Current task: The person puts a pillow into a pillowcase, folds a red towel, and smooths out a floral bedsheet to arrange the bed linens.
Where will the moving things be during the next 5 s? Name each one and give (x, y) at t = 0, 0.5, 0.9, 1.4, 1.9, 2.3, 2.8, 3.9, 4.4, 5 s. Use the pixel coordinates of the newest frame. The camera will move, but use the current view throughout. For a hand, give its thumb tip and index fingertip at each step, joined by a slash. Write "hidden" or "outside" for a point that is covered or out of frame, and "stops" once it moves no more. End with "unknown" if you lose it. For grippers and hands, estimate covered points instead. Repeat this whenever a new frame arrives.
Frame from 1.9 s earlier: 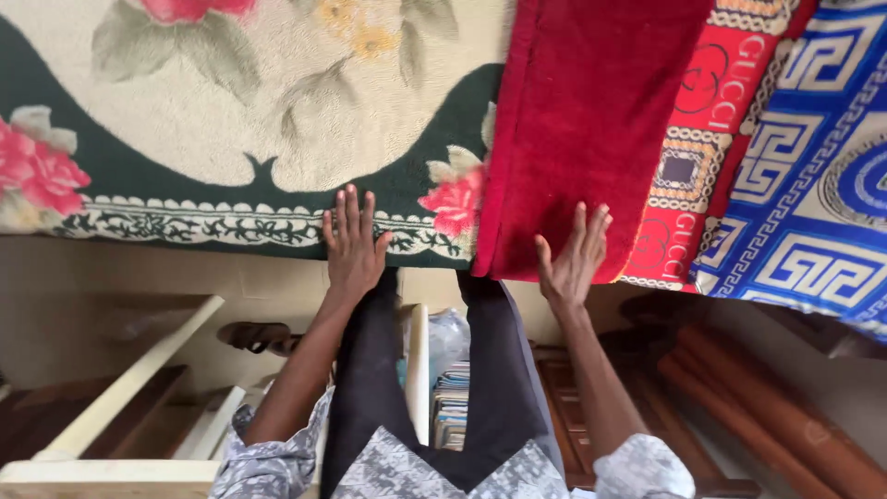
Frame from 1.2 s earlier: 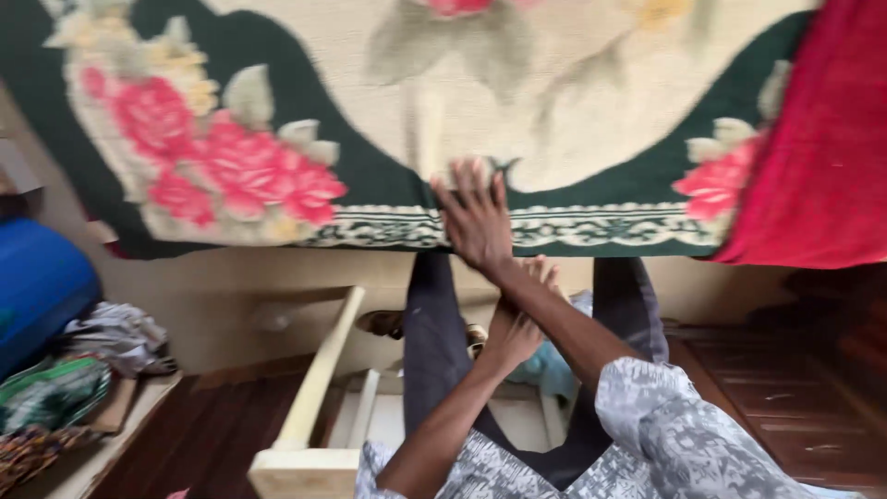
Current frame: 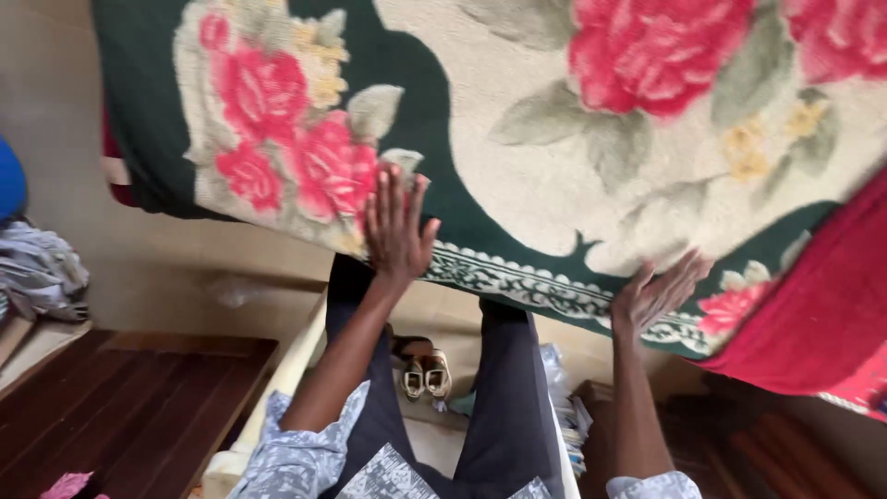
green and cream floral blanket: (554, 125) (466, 117) (446, 104) (470, 77) (502, 59) (509, 41) (509, 27) (511, 24) (518, 20) (514, 30)
left hand: (433, 219)/(414, 177) (448, 244)/(430, 203) (430, 210)/(431, 190) outside outside outside outside outside outside outside
right hand: (646, 260)/(689, 245) (257, 112)/(241, 62) (238, 198)/(216, 173) (608, 40)/outside (620, 70)/(678, 35) (629, 74)/(686, 42) (625, 77)/(679, 47) (628, 74)/(683, 43) (629, 77)/(684, 50) (639, 74)/(695, 45)

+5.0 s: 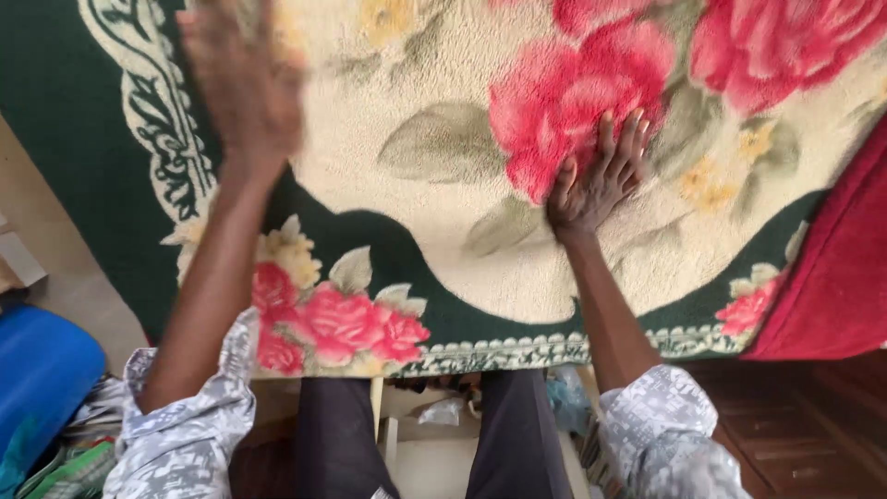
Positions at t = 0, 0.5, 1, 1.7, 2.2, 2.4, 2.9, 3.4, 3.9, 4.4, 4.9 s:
green and cream floral blanket: (450, 159) (453, 174) (452, 172) (454, 164) (450, 166) (449, 173) (452, 188) (445, 211) (450, 223) (457, 246) (462, 249)
left hand: (310, 62)/outside (301, 84)/(271, 32) (303, 85)/(273, 28) (307, 73)/(276, 13) (298, 74)/(264, 15) (299, 77)/(265, 22) (300, 81)/(277, 43) unknown
right hand: (573, 155)/(613, 112) (324, 90)/(289, 25) (506, 85)/(523, 17) (370, 124)/(361, 69) (613, 129)/(628, 101) (512, 160)/(521, 135) (560, 196)/(541, 164) (383, 226)/(372, 190) (630, 239)/(641, 213) (460, 267)/(451, 238) (503, 273)/(503, 259)

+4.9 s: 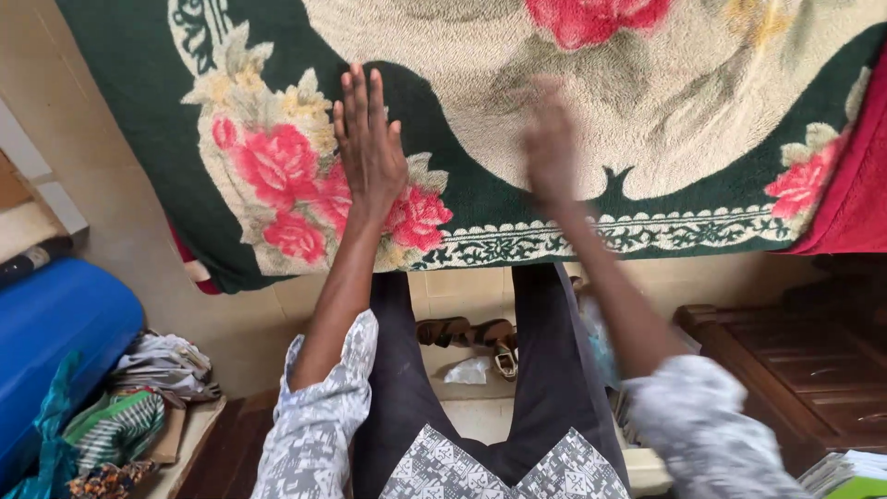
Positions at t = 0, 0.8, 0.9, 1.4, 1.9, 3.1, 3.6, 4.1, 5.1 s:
green and cream floral blanket: (478, 104) (488, 103) (485, 101) (486, 109) (478, 114) (494, 119) (509, 107) (489, 110) (476, 122)
left hand: (397, 121)/(374, 73) (399, 140)/(369, 94) (399, 139)/(371, 93) (398, 143)/(368, 98) (389, 140)/(359, 95) (677, 176)/(699, 150) (393, 155)/(386, 108) (548, 118)/(567, 76) (372, 189)/(340, 158)
right hand: (525, 136)/(524, 121) (458, 168)/(449, 133) (453, 176)/(447, 142) (531, 192)/(529, 173) (626, 208)/(646, 174) (645, 188)/(671, 159) (671, 175)/(690, 141) (571, 125)/(580, 85) (456, 153)/(449, 131)

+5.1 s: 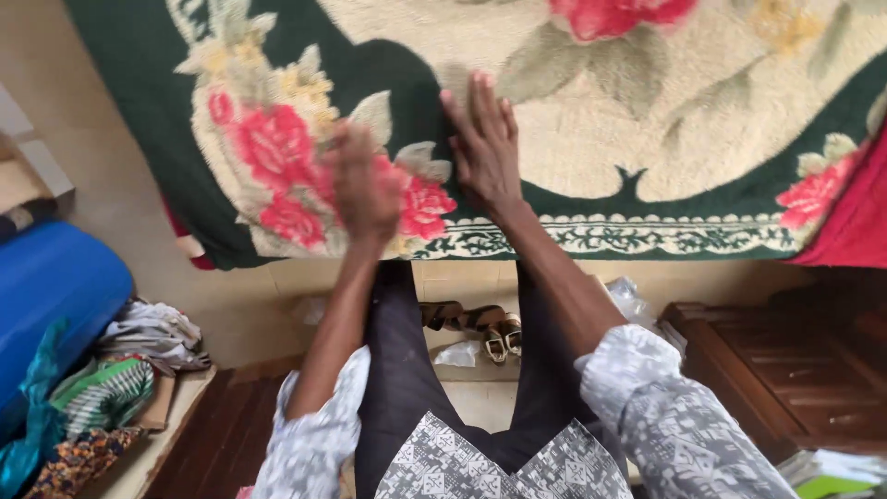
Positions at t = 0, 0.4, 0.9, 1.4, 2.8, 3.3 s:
green and cream floral blanket: (499, 104) (504, 107) (487, 132) (461, 138) outside outside
left hand: (383, 166)/(351, 131) (293, 205)/(242, 171) (271, 109)/(217, 76) (186, 200)/(144, 178) (369, 314)/(342, 279) (469, 444)/(479, 411)
right hand: (476, 136)/(470, 111) (552, 167)/(576, 127) (406, 191)/(412, 153) (616, 232)/(651, 215) (639, 329)/(682, 307) (685, 461)/(718, 437)

